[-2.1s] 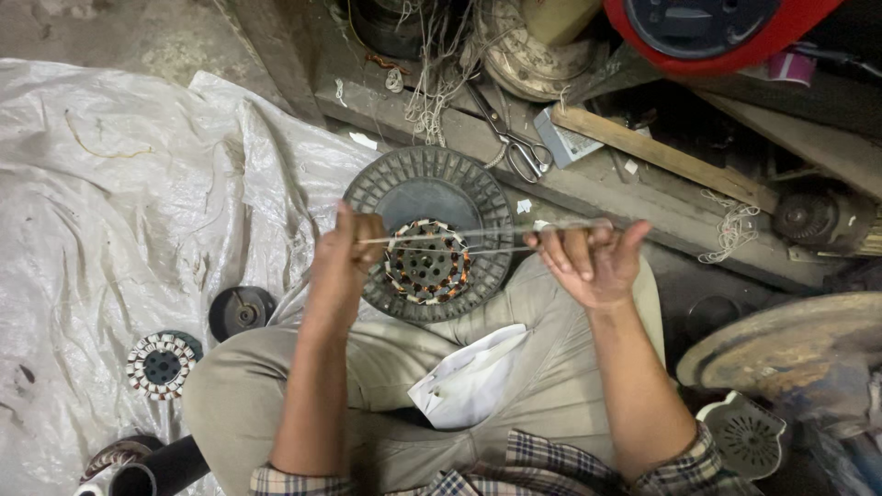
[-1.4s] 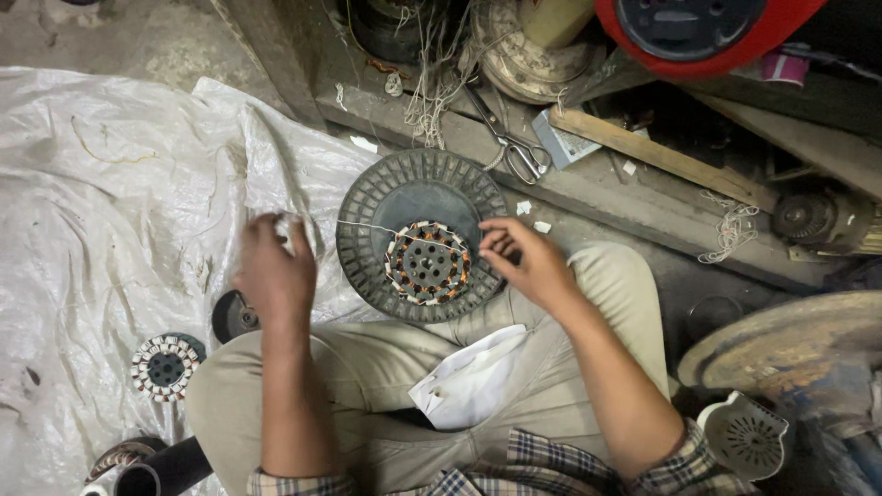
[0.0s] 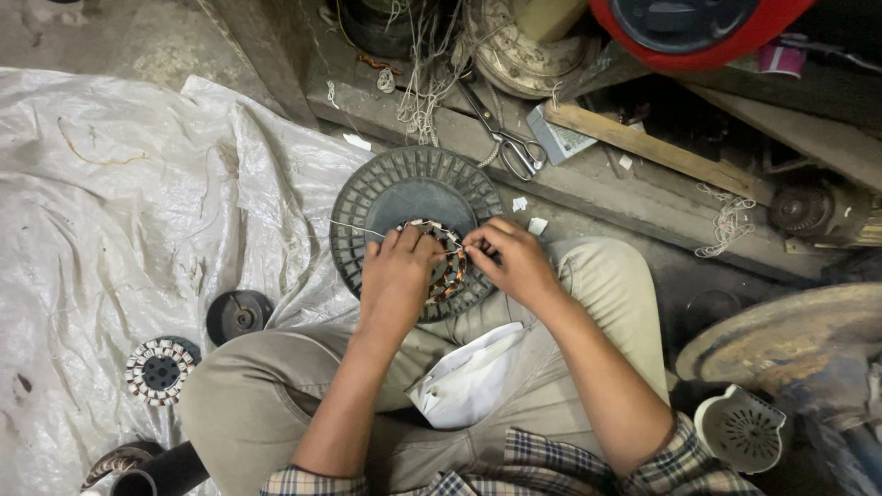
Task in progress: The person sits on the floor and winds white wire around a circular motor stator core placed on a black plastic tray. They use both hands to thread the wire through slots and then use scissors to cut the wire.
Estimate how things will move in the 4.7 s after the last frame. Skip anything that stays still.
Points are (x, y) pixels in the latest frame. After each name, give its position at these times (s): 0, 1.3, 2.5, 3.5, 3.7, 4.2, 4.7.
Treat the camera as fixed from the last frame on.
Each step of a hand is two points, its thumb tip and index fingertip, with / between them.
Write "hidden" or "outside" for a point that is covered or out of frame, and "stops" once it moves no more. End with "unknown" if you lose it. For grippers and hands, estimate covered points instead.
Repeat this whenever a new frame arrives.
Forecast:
white wire: (452, 252) (451, 253) (452, 256) (454, 219) (437, 217) (445, 211) (381, 212)
copper-wound stator core: (430, 260) (432, 260) (427, 259) (427, 242) (426, 239) (427, 244) (421, 237)
left hand: (441, 259)/(434, 255) (465, 281)/(441, 239) (456, 270)/(450, 250) (462, 274)/(422, 199) (454, 268)/(420, 201) (461, 279)/(425, 210) (445, 251)/(444, 229)
right hand: (470, 250)/(469, 241) (468, 257)/(468, 246) (473, 254)/(472, 239) (500, 213)/(508, 231) (471, 265)/(472, 268) (482, 222)/(481, 216) (473, 248)/(459, 252)

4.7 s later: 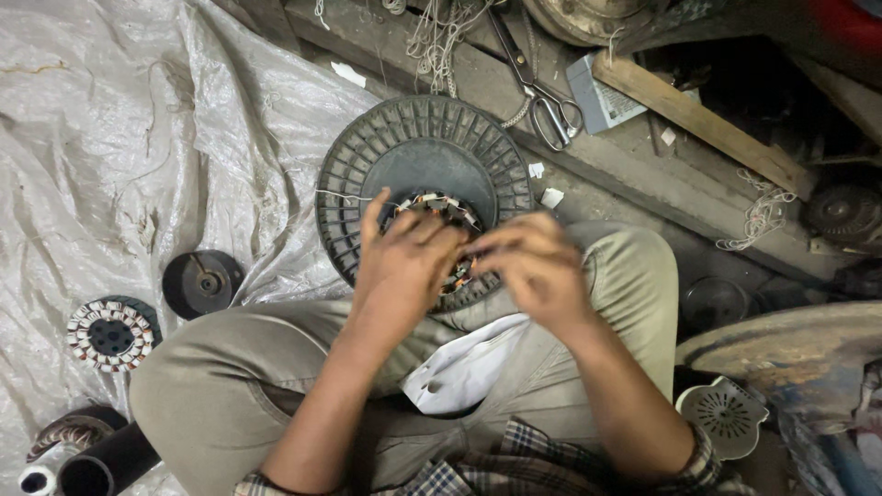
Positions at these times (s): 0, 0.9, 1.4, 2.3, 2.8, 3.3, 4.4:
white wire: (386, 203) (439, 248) (441, 264) (410, 290) (394, 297) stops
large metal scissors: (532, 90) (532, 90) (532, 90) (532, 90) (532, 90) (532, 90) (603, 195)
copper-wound stator core: (436, 240) (434, 243) (435, 246) (429, 249) (425, 251) stops
left hand: (462, 255)/(465, 231) (462, 293)/(437, 201) (464, 299)/(435, 204) (459, 299)/(429, 204) (458, 298)/(425, 205) (461, 297)/(449, 228) (502, 298)/(486, 272)
right hand: (497, 255)/(482, 262) (473, 249)/(464, 203) (488, 241)/(487, 199) (485, 236)/(450, 214) (469, 243)/(447, 228) (513, 190)/(505, 168) (591, 275)/(566, 288)

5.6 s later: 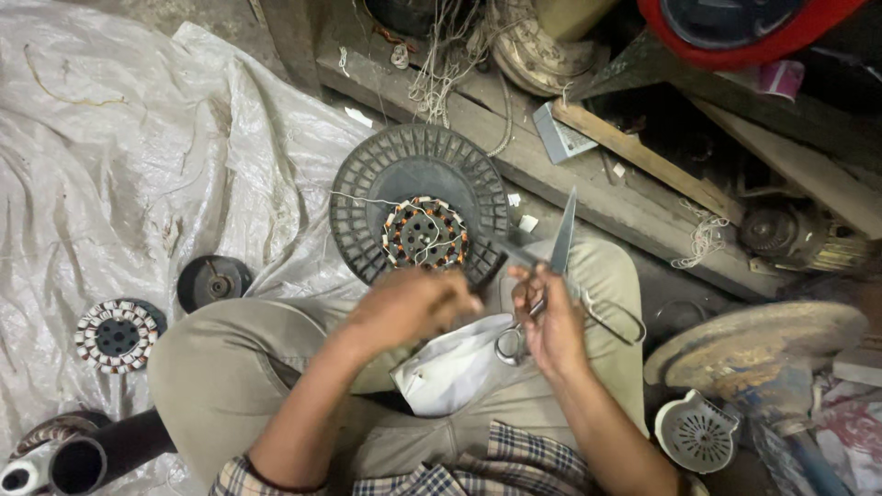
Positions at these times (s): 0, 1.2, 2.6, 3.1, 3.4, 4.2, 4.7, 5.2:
large metal scissors: (555, 282) (538, 248) (531, 246) (534, 244) (527, 259) (515, 250) (508, 267) (508, 269)
copper-wound stator core: (425, 237) (435, 222) stops
left hand: (476, 314)/(462, 304) (473, 238)/(434, 188) (473, 247)/(431, 184) (473, 246)/(432, 182) (466, 261)/(444, 183) (464, 251)/(446, 177) stops
right hand: (543, 264)/(525, 270) (526, 251)/(513, 256) (521, 249)/(508, 256) (521, 249)/(507, 250) (511, 275)/(507, 245) (500, 281)/(497, 240) (501, 274)/(493, 250) (495, 277)/(496, 253)

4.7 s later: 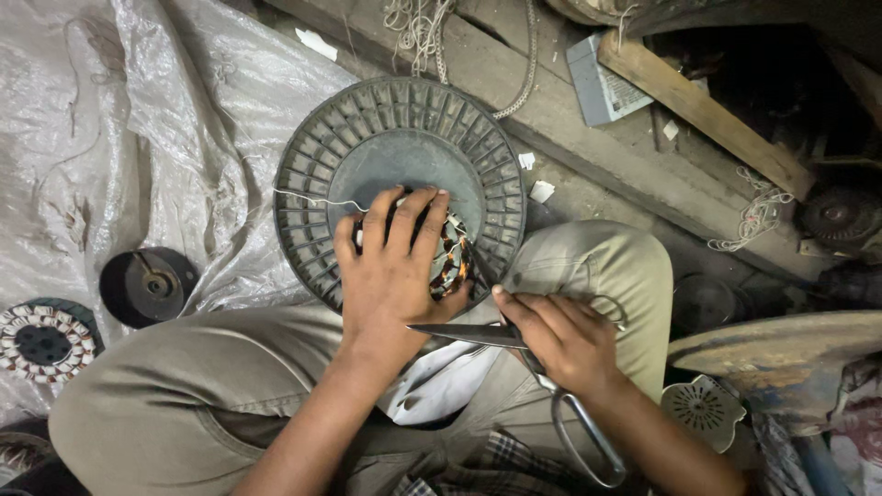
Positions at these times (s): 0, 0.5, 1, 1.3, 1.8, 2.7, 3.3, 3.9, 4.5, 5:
large metal scissors: (526, 344) (526, 344) (530, 345) (530, 341) (545, 329) (541, 330) (542, 330) (592, 293) (583, 311) (541, 281)
copper-wound stator core: (419, 249) (419, 249) (418, 247) (419, 248) (416, 250) (416, 251) (416, 248) (415, 246) (398, 241) (398, 241)
left hand: (463, 288)/(443, 194) (464, 285)/(442, 191) (465, 292)/(441, 207) (469, 306)/(459, 255) (468, 304)/(446, 228) (462, 297)/(440, 221) unknown
right hand: (510, 316)/(501, 288) (501, 318)/(506, 293) (501, 318)/(504, 297) (493, 332)/(502, 298) (509, 323)/(509, 289) (502, 324)/(507, 288) (501, 327)/(507, 288) (568, 293)/(546, 251) (567, 361)/(556, 271) (538, 352)/(515, 259)

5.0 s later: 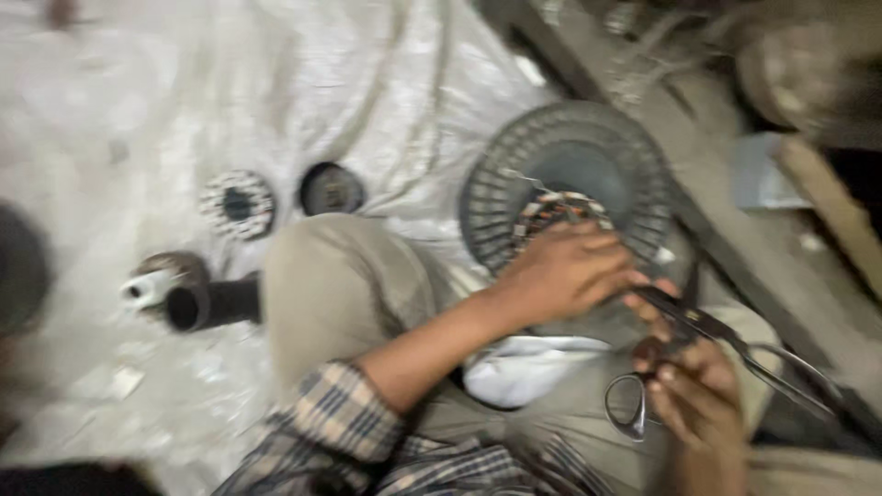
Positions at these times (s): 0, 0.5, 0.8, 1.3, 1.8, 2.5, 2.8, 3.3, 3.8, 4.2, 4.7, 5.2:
large metal scissors: (689, 320) (689, 368) (717, 377) (767, 319) (748, 320) (741, 321) (733, 321) (739, 281) (737, 271) (738, 275) (704, 225) (697, 213)
copper-wound stator core: (561, 231) (561, 231) (561, 231) (581, 248) (585, 251) (582, 251) (582, 251) (581, 252) (580, 253) stops
left hand: (636, 286)/(614, 274) (629, 320)/(605, 338) (632, 285)/(615, 305) (598, 308)/(619, 208) (580, 303)/(628, 216) (577, 304)/(625, 214) (576, 303)/(625, 214) (577, 304)/(627, 217) (575, 303)/(629, 222) (578, 302)/(629, 222) (577, 306)/(602, 234) (576, 304)/(593, 247)
right hand: (664, 378)/(666, 297) (627, 388)/(622, 336) (654, 361)/(647, 339) (686, 287)/(680, 279) (669, 291)/(666, 288) (666, 289)/(663, 285) (662, 287)/(663, 283) (679, 271)/(658, 267) (676, 267)/(654, 268) (671, 267)/(655, 264) (654, 248)/(641, 249) (650, 241)/(639, 253)

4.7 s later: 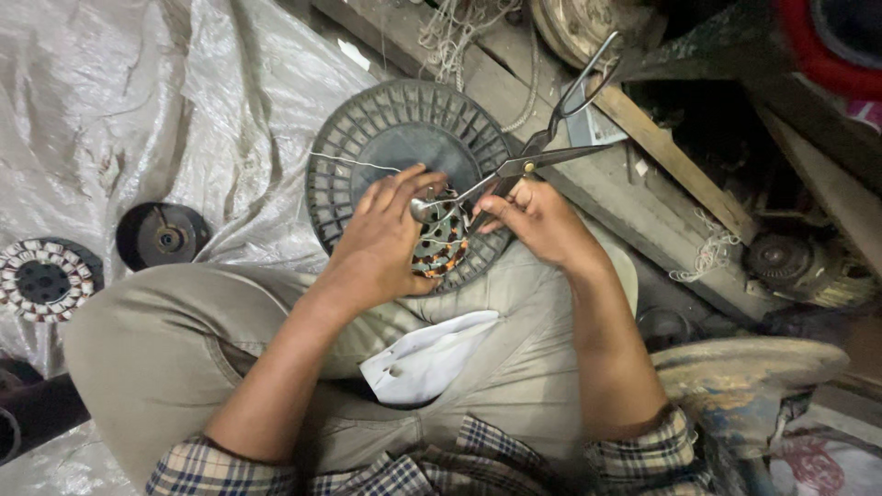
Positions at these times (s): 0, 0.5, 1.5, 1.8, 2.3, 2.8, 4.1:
large metal scissors: (521, 164) (512, 153) (494, 136) (480, 174) (264, 307) outside outside
left hand: (430, 285)/(428, 206) (429, 283)/(425, 222) (432, 289)/(439, 174) (454, 254)/(448, 201) (267, 374)/(292, 358) outside outside
right hand: (485, 200)/(477, 204) (482, 194)/(478, 207) (497, 174)/(491, 205) (481, 227)/(471, 234) (479, 304)/(472, 286) (473, 349)/(471, 334) (462, 313)/(463, 301)

